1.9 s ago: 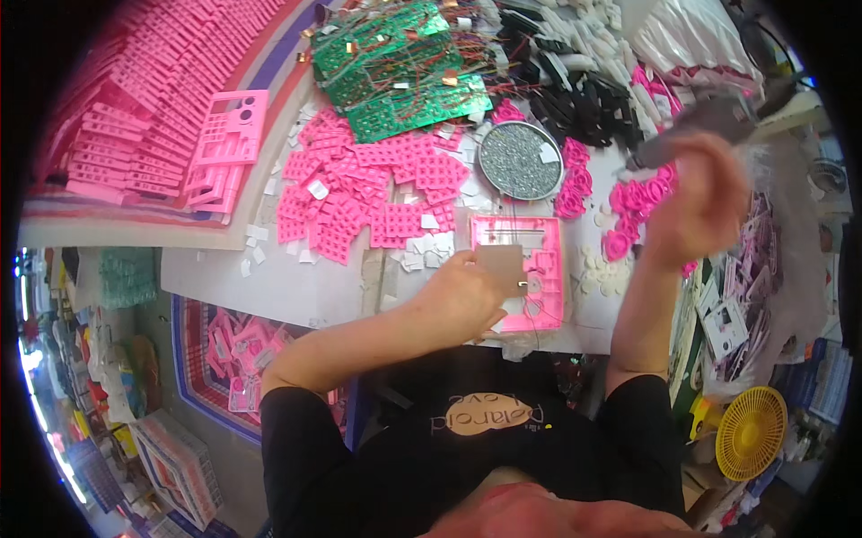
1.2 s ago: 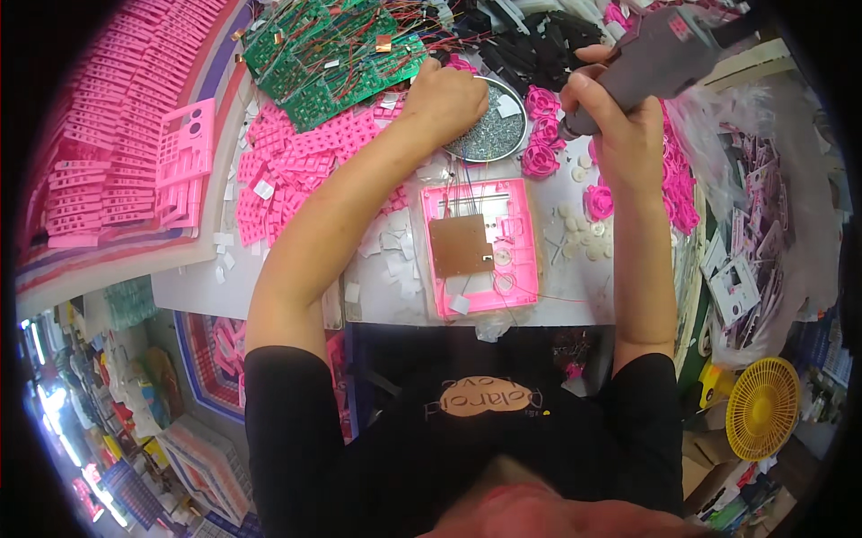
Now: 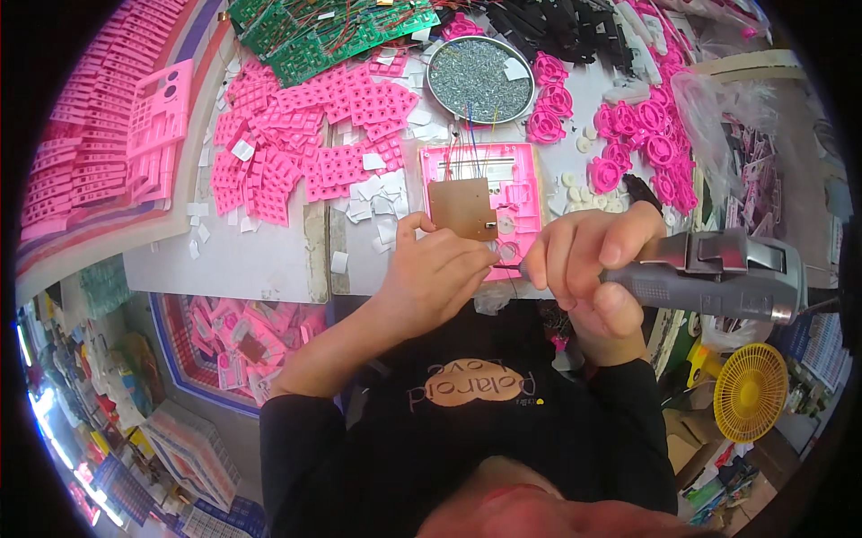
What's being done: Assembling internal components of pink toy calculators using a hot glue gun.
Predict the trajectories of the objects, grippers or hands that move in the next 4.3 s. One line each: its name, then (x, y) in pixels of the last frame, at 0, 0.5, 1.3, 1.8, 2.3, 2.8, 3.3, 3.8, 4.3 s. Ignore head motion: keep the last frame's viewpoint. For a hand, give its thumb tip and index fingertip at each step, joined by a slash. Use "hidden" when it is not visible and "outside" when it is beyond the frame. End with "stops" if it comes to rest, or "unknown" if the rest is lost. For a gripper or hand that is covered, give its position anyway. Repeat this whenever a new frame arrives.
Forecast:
gray electric screwdriver: (698, 280) (681, 242) (641, 231) (663, 268) (685, 205) (613, 231) (592, 245) (639, 236) (569, 162)
left hand: (485, 273)/(489, 264) (465, 242)/(466, 229) (455, 237)/(459, 227) (483, 266)/(479, 258) (466, 81)/(461, 66) (482, 68)/(478, 63) (445, 210)/(443, 201) (450, 246)/(452, 238) (439, 61)/(441, 61)
right hand: (602, 303)/(614, 243) (563, 246)/(582, 204) (510, 237)/(521, 202) (545, 296)/(551, 245) (591, 216)/(583, 171) (486, 242)/(501, 209) (460, 259)/(474, 239) (501, 258)/(499, 212) (427, 187)/(447, 164)

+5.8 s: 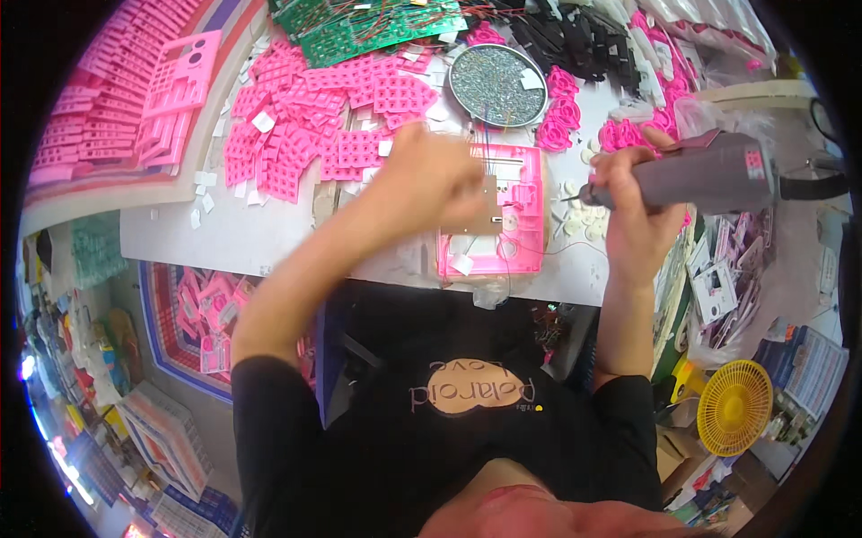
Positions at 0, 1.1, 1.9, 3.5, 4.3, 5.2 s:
gray electric screwdriver: (694, 176) hidden (709, 117) stops
small orange circuit board: hidden (467, 231) (474, 229) hidden (458, 246) hidden
left hand: (473, 210)/(465, 188) (456, 242)/(456, 235) (457, 245)/(456, 236) (461, 239)/(467, 227) (429, 282)/(454, 267) (473, 231)/(477, 222)
right hand: (612, 167)/(642, 127) (477, 241)/(472, 225) (480, 234)/(482, 220) (477, 262)/(471, 247) (482, 275)/(470, 254) (467, 270)/(462, 247)

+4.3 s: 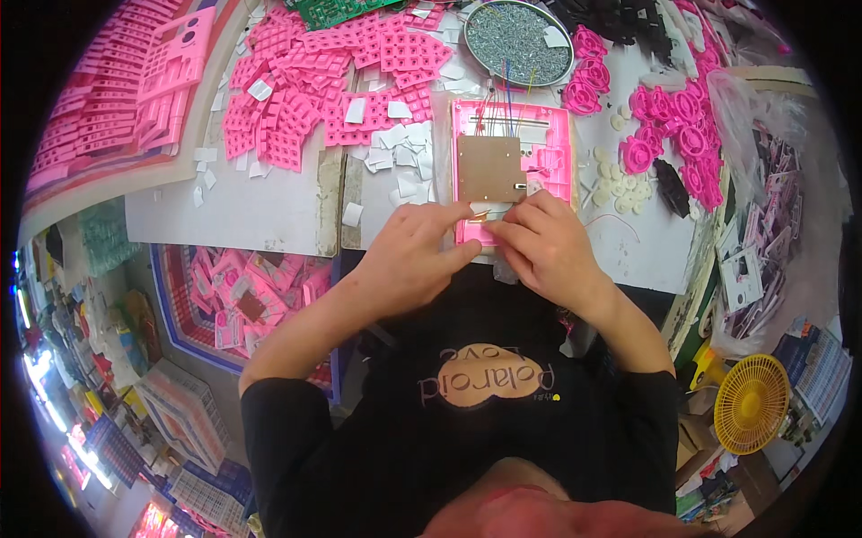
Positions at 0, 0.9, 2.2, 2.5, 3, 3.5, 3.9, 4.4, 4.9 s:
left hand: (447, 253)/(474, 238) (495, 200)/(500, 190) (461, 244)/(480, 222) (525, 243)/(537, 228) (454, 239)/(472, 224) (452, 239)/(464, 207) (470, 247)/(473, 210) (520, 270)/(539, 252) (514, 270)/(536, 252)
right hand: (504, 247)/(492, 224) (489, 242)/(483, 216) (556, 240)/(563, 230) (549, 247)/(553, 231) (542, 247)/(552, 242) (559, 260)/(556, 252) (564, 254)/(561, 245) (571, 267)/(558, 237) (506, 134)/(524, 136)

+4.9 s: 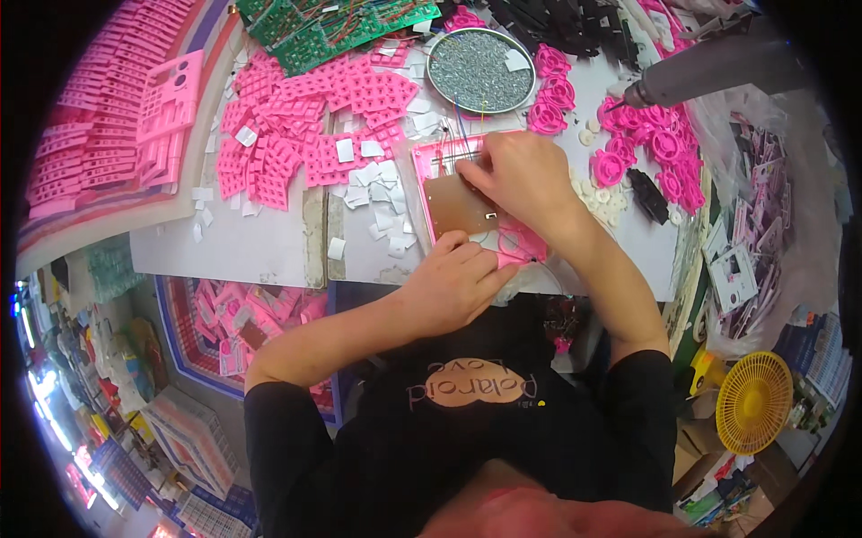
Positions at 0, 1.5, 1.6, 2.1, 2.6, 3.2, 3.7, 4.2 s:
left hand: (491, 291)/(510, 272) (468, 168)/(466, 162) (471, 170)/(471, 166) (480, 168)/(477, 163) (476, 169)/(467, 163) (476, 170)/(470, 164) (455, 170)/(451, 165) (444, 161)/(437, 144)
right hand: (473, 162)/(491, 161) (501, 207)/(504, 201) (503, 206)/(509, 201) (513, 199)/(510, 188) (495, 178)/(502, 169) (507, 201)/(497, 183) stops

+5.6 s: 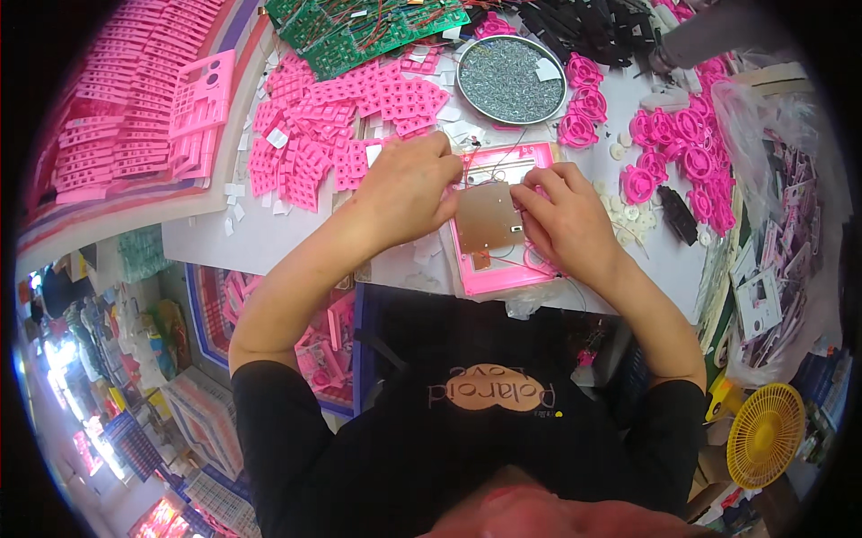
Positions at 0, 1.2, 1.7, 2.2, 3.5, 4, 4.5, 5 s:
black plastic housing piece: hidden hidden hidden hidden hidden (622, 61) (504, 201) (510, 202)
left hand: (451, 191)/(450, 176) (486, 181)/(481, 174) (459, 222)/(461, 211) (463, 177)/(445, 176) (481, 189)/(482, 183) (459, 199)/(456, 196) (467, 192)/(466, 184) (481, 202)/(477, 193)
right hand: (531, 215)/(516, 191) (526, 215)/(518, 192) (544, 225)/(540, 211) (537, 214)/(532, 202) (581, 161)/(584, 138) (605, 66)/(617, 43) (522, 226)/(506, 183) (521, 218)/(506, 191)

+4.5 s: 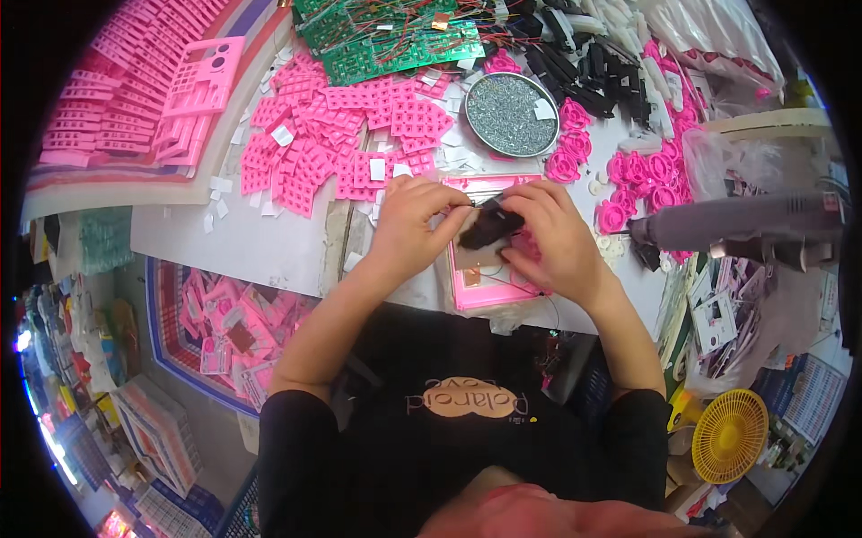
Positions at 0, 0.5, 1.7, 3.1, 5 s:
gray electric screwdriver: (741, 222) (741, 222) (741, 222) hidden (712, 275)
left hand: (463, 214)/(462, 207) (473, 225)/(471, 216) (480, 217)/(472, 212) (510, 118)/(500, 114) (483, 252)/(495, 222)
right hand: (512, 249)/(506, 209) (509, 242)/(501, 216) (512, 255)/(508, 216) (661, 13)/(686, 2) (627, 266)/(641, 226)

